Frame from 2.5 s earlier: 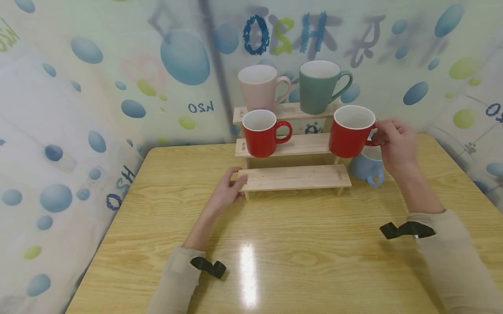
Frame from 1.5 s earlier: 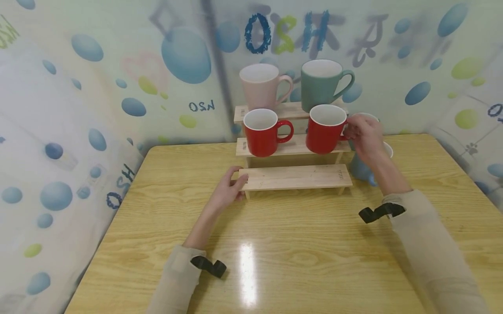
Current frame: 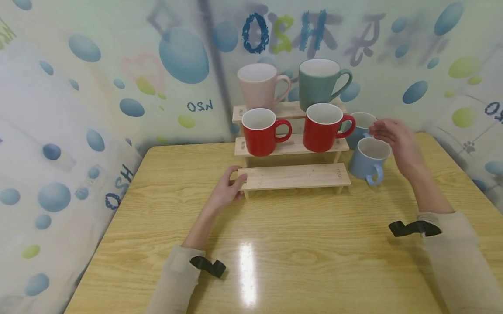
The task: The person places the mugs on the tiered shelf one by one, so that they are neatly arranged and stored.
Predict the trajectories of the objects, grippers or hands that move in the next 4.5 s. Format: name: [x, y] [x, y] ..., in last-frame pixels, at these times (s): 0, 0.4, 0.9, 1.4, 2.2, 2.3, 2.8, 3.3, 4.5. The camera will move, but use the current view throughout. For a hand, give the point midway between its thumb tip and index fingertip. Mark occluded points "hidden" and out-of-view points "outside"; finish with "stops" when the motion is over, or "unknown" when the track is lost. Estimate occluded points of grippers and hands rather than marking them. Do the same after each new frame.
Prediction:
light blue mug: [369, 160] [369, 160] [369, 160] [369, 160] [370, 158] [372, 158] [390, 156] [386, 157] [312, 174]
right hand: [376, 123] [396, 134] [400, 156] [377, 168] [379, 170] [385, 169] [419, 164] [415, 160] [337, 173]

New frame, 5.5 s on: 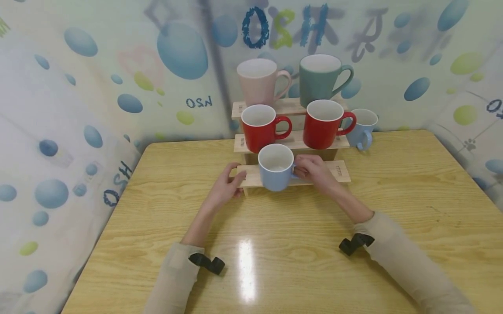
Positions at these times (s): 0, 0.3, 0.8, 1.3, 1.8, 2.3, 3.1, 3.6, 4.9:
light blue mug: [276, 167] [269, 168] [261, 168] stops
right hand: [296, 166] [288, 167] [280, 168] [277, 165] [293, 160] [321, 159] [375, 142] [368, 137] [366, 143]

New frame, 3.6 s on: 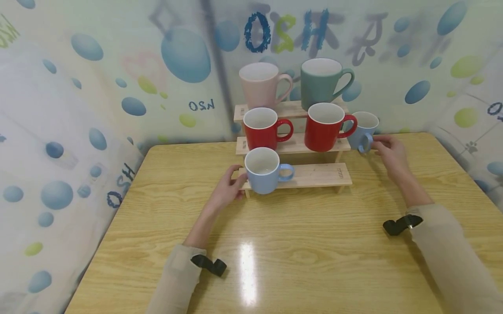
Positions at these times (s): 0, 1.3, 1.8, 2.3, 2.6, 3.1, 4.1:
light blue mug: [362, 131] [364, 135] [375, 137] [386, 139] [382, 148] [369, 159] [335, 165]
right hand: [369, 140] [367, 145] [382, 149] [403, 156] [403, 163] [383, 169] [350, 172]

